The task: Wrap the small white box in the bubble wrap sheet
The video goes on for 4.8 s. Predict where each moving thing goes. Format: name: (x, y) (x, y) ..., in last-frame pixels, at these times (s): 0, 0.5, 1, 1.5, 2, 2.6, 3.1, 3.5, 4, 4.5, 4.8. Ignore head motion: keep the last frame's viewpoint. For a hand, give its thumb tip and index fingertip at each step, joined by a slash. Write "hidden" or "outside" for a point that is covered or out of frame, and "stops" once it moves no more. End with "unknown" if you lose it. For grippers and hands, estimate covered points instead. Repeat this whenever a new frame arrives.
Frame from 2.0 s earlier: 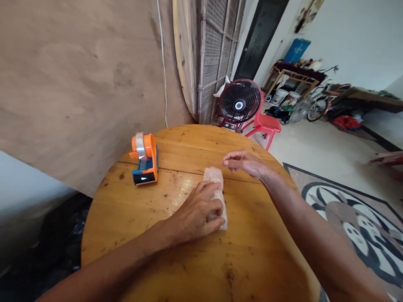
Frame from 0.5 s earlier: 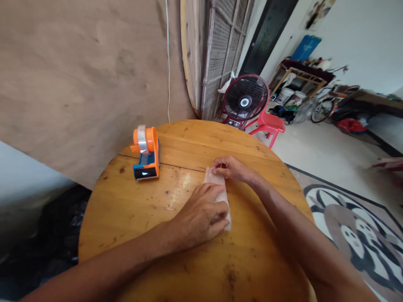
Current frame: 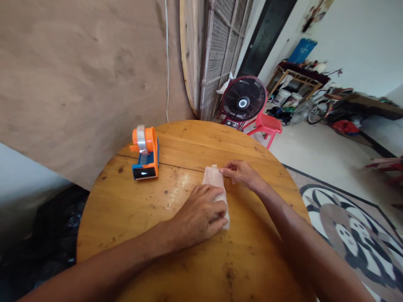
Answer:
bubble wrap sheet: (216, 188) (216, 188) (216, 189) (218, 189) (216, 189) (219, 196) (221, 202) (222, 212) (219, 221) (215, 222) (216, 219)
left hand: (226, 218)/(222, 218) (227, 219)/(222, 219) (226, 218)/(221, 219) (225, 217)/(224, 221) (223, 216)/(222, 219) (219, 214)/(219, 217) (219, 214)/(221, 215) (218, 213)/(221, 217) (211, 218)/(211, 222) (205, 232)/(218, 204) (205, 225)/(218, 207)
right hand: (219, 170)/(223, 174) (214, 174)/(219, 174) (217, 170)/(221, 169) (216, 175)/(218, 169) (212, 176)/(216, 174) (219, 183)/(222, 181) (222, 195)/(226, 193) (223, 213)/(226, 213) (223, 227)/(217, 221) (223, 231)/(213, 222) (226, 228)/(215, 220)

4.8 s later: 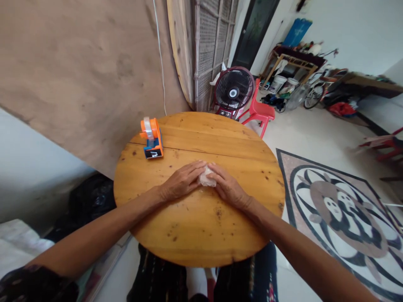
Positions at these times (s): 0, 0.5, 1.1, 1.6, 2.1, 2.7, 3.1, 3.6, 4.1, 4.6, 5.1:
left hand: (200, 182)/(208, 169) (209, 178)/(215, 173) (214, 173)/(218, 169) (213, 174)/(207, 159) (214, 173)/(207, 157) (214, 175)/(209, 158) (214, 174)/(208, 159) (214, 174)/(210, 159) (213, 174)/(211, 159) (213, 174)/(213, 161) (213, 173)/(217, 168)
right hand: (215, 184)/(206, 178) (220, 180)/(214, 169) (215, 175)/(212, 171) (215, 174)/(217, 162) (217, 176)/(219, 162) (217, 162)/(217, 163) (222, 153)/(222, 156) (218, 157)/(218, 162) (220, 157)/(220, 163) (219, 157)/(218, 163) (216, 161)/(217, 167)

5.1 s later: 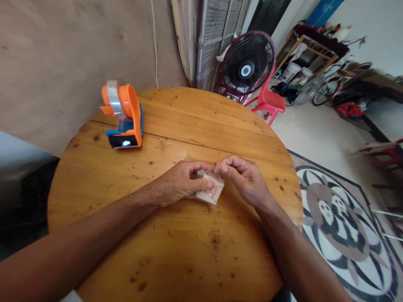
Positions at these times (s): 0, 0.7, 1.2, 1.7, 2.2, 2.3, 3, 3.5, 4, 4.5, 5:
bubble wrap sheet: (210, 187) (208, 188) (206, 187) (207, 188) (208, 188) (208, 188) (206, 187) (206, 186) (207, 181) (210, 176) (211, 176)
small white box: (210, 190) (209, 190) (208, 189) (209, 188) (210, 189) (210, 189) (207, 187) (207, 185) (208, 181) (211, 175) (211, 175)
left hand: (214, 185)/(220, 175) (214, 180)/(218, 173) (212, 175)/(216, 172) (212, 179)/(217, 171) (212, 182)/(217, 175) (212, 181)/(216, 175) (207, 194)/(219, 172) (206, 191)/(216, 176) (202, 195)/(208, 164) (204, 189)/(207, 160) (201, 185)/(205, 179)
right hand: (222, 166)/(221, 174) (217, 175)/(215, 180) (217, 178)/(213, 180) (218, 172)/(216, 177) (222, 167)/(220, 173) (220, 168)/(218, 175) (214, 178)/(211, 180) (221, 177)/(213, 172) (211, 200)/(209, 165) (216, 193)/(216, 157) (218, 188)/(216, 181)

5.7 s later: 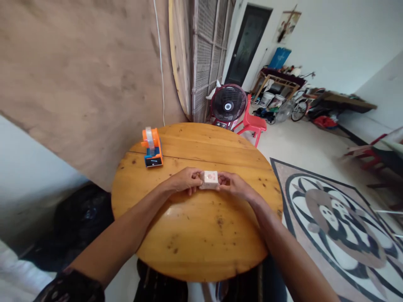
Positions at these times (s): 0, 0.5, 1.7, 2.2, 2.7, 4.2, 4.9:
left hand: (201, 185)/(207, 179) (196, 185)/(201, 175) (200, 193)/(205, 188) (202, 192)/(207, 181) (201, 192)/(208, 182) (200, 190)/(204, 191) (200, 190)/(207, 185)
right hand: (216, 190)/(211, 178) (218, 201)/(221, 182) (217, 194)/(212, 183) (219, 197)/(220, 181) (218, 197)/(215, 187) (220, 191)/(214, 186) (219, 186)/(216, 184)

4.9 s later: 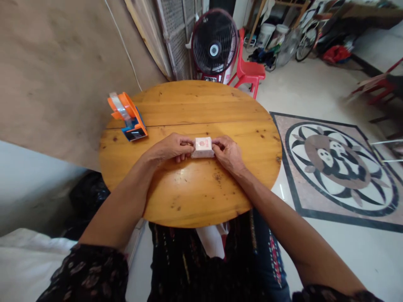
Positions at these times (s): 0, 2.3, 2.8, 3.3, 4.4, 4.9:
bubble wrap sheet: (203, 148) (205, 156) stops
small white box: (203, 146) (205, 154) stops
left hand: (193, 152)/(200, 147) (160, 138)/(181, 138) (172, 140)/(184, 141) (181, 135)/(195, 136) (192, 135)/(194, 133) (194, 136)/(197, 134)
right hand: (213, 145)/(210, 143) (235, 141)/(229, 132) unknown

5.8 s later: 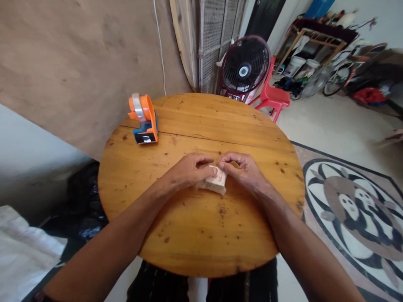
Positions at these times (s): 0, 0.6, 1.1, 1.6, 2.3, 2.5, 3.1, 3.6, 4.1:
bubble wrap sheet: (214, 179) (220, 174) (222, 174) (221, 181) (213, 169) (214, 171) (220, 169) (225, 163) (225, 163)
small white box: (216, 179) (219, 179) (221, 186) (212, 185) stops
left hand: (214, 170)/(215, 166) (222, 185)/(220, 148) (230, 187)/(225, 143) (223, 166)/(222, 151) (212, 156)/(211, 149) (219, 158)/(215, 154) (209, 144)/(208, 155) (210, 149)/(201, 157) (210, 168)/(208, 170)
right hand: (220, 164)/(220, 169) (229, 156)/(229, 160) (243, 145)/(241, 149) (246, 138)/(243, 144) (244, 143)/(244, 151) (219, 160)/(223, 157) (235, 146)/(237, 155) (243, 141)/(244, 149) (243, 140)/(243, 148)

